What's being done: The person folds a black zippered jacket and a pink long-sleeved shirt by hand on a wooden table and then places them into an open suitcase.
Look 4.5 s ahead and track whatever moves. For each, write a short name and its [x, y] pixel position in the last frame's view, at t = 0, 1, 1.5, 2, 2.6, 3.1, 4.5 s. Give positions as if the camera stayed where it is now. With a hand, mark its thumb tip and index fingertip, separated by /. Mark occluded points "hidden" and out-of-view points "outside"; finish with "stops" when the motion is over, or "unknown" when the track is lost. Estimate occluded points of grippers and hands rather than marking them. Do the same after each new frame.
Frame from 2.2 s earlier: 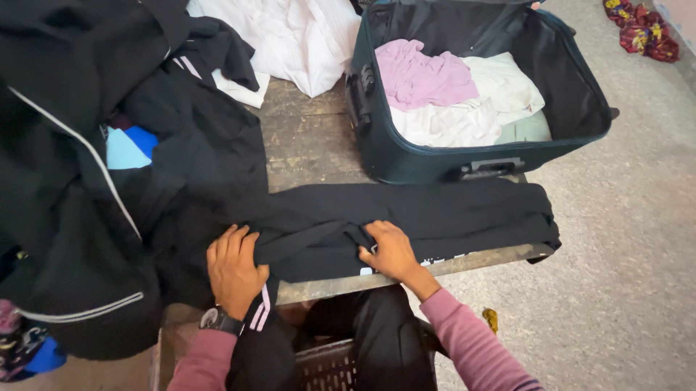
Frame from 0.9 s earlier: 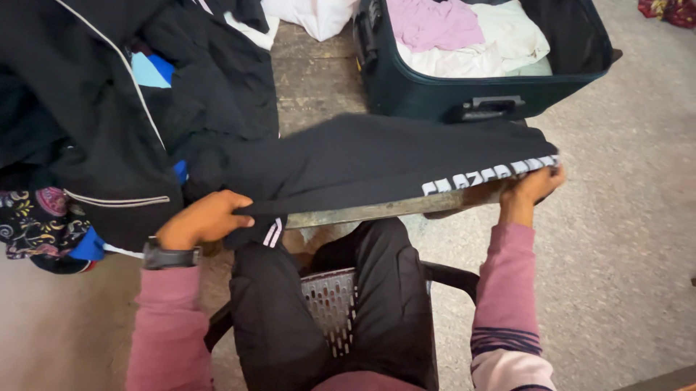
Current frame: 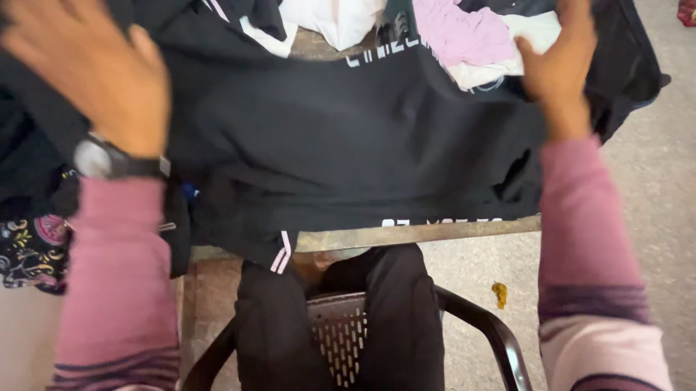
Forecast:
black pants with white lettering: [364, 136] [403, 156] [388, 152] [390, 143] [382, 177] [360, 156] [375, 163]
left hand: [136, 56]/[104, 27] [299, 212]/[291, 205] [318, 239]/[299, 231] [291, 204]/[289, 197] [312, 236]/[316, 206] [312, 225]/[316, 189] [279, 160]/[265, 143]
right hand: [513, 52]/[549, 13] [473, 193]/[495, 177] [435, 199]/[453, 184] [441, 187]/[449, 181] [410, 285]/[391, 247] [494, 190]/[507, 177] [501, 100]/[534, 63]

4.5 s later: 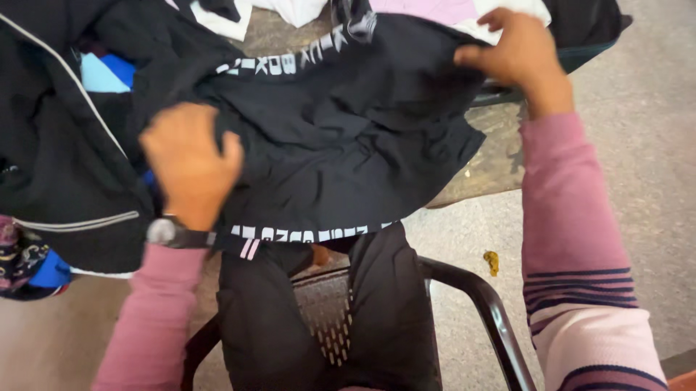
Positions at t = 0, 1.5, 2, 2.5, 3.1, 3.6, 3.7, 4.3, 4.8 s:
black pants with white lettering: [332, 136] [339, 142] [328, 148] [336, 139] [327, 145] [307, 149] [306, 147] [314, 151] [306, 154]
left hand: [230, 138]/[212, 120] [299, 194]/[288, 174] [299, 193]/[287, 174] [296, 192]/[284, 174] [300, 192]/[288, 172] [302, 183]/[280, 151] [314, 187]/[280, 153] [318, 192]/[310, 162] [293, 174]/[275, 157]

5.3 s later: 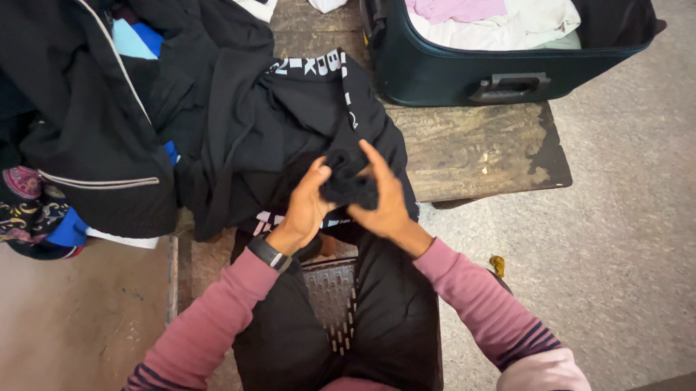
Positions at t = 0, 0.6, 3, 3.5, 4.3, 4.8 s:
black pants with white lettering: [321, 147] [314, 149] outside [49, 154] stops
light pink garment: [457, 10] [457, 10] [457, 10] [457, 10] [464, 9] [471, 16]
left hand: [324, 171]/[337, 155] [376, 245]/[352, 169] [159, 157]/[82, 135] [332, 141]/[325, 121] [360, 143]/[342, 118] [361, 146]/[344, 119]
right hand: [349, 206]/[358, 147] [351, 213]/[352, 184] unknown

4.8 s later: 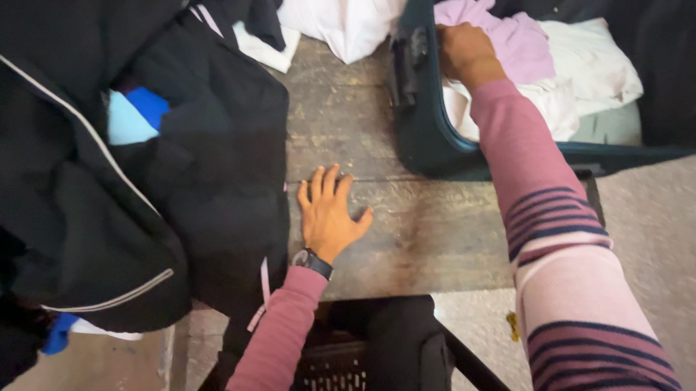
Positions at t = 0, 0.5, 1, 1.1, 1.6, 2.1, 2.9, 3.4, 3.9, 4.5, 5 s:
light pink garment: [502, 41] [475, 15] hidden hidden [390, 219] [405, 247] [344, 242] [334, 269] [339, 257] [335, 262] [323, 281]
left hand: [368, 208]/[348, 175] [362, 202]/[341, 169] [367, 191]/[344, 155] [366, 175]/[369, 158] [307, 194]/[310, 183] [183, 156]/[193, 150] [274, 232]/[240, 199] [251, 223]/[222, 205] [268, 217]/[232, 193] [275, 229]/[232, 202] [218, 225]/[185, 216]
right hand: [444, 49]/[439, 31] outside outside/[574, 11] [457, 81]/[433, 88] [540, 385]/[509, 288] [554, 241]/[537, 207] [443, 213]/[447, 202] [416, 226]/[456, 193] [412, 219]/[442, 184] [410, 226]/[438, 192] [422, 222]/[433, 216]

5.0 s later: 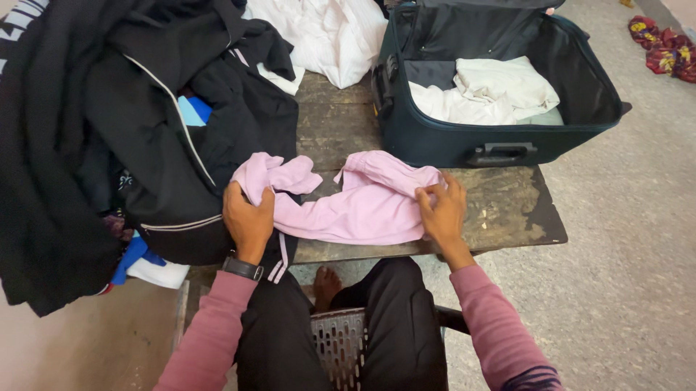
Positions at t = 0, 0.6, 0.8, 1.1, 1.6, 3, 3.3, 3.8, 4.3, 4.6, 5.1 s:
light pink garment: [348, 212] [350, 220] [350, 219] [355, 222] [353, 221] [378, 196] [373, 198] [385, 214] [399, 209] [392, 211] [391, 214]
left hand: [270, 189]/[248, 182] [331, 253]/[332, 220] [333, 249]/[333, 222] [334, 248]/[333, 211] [332, 248]/[331, 213] [273, 205]/[271, 192] [304, 228]/[297, 196] [301, 222]/[300, 214] [320, 224]/[312, 210] [289, 201]/[276, 182] [272, 196]/[258, 187]
right hand: [418, 193]/[425, 191] [394, 215]/[406, 199] [396, 213]/[408, 194] [394, 211]/[409, 189] [404, 216]/[403, 196] [491, 180]/[481, 168] [470, 185]/[470, 182] [499, 198]/[493, 190] [535, 202]/[529, 191] [525, 203]/[522, 198] [501, 198]/[508, 199]

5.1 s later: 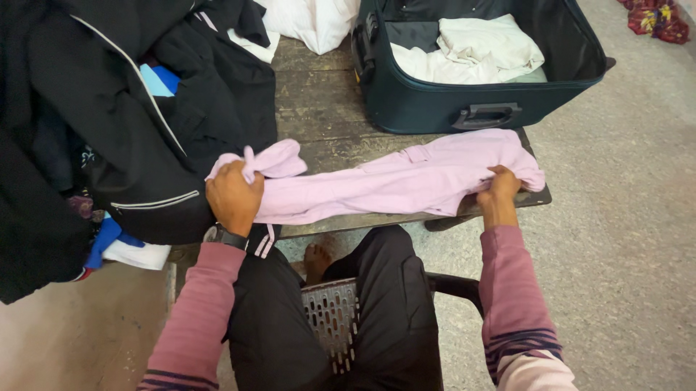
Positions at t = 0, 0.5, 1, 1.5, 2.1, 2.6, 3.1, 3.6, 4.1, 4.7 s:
left hand: [258, 171]/[243, 162] [260, 171]/[220, 140] [253, 177]/[230, 165] [255, 179]/[229, 158] [252, 176]/[234, 166] [225, 155]/[204, 157] [267, 169]/[236, 134] [223, 164]/[217, 158] [233, 160]/[236, 131] [261, 166]/[238, 153]
right hand: [489, 167]/[497, 168] [495, 167]/[499, 170] [493, 168]/[503, 169] [492, 169]/[502, 170] [484, 165]/[487, 168] [487, 160]/[478, 149] [482, 153]/[472, 154] [495, 155]/[485, 151] [501, 160]/[553, 164] [467, 165]/[492, 154]

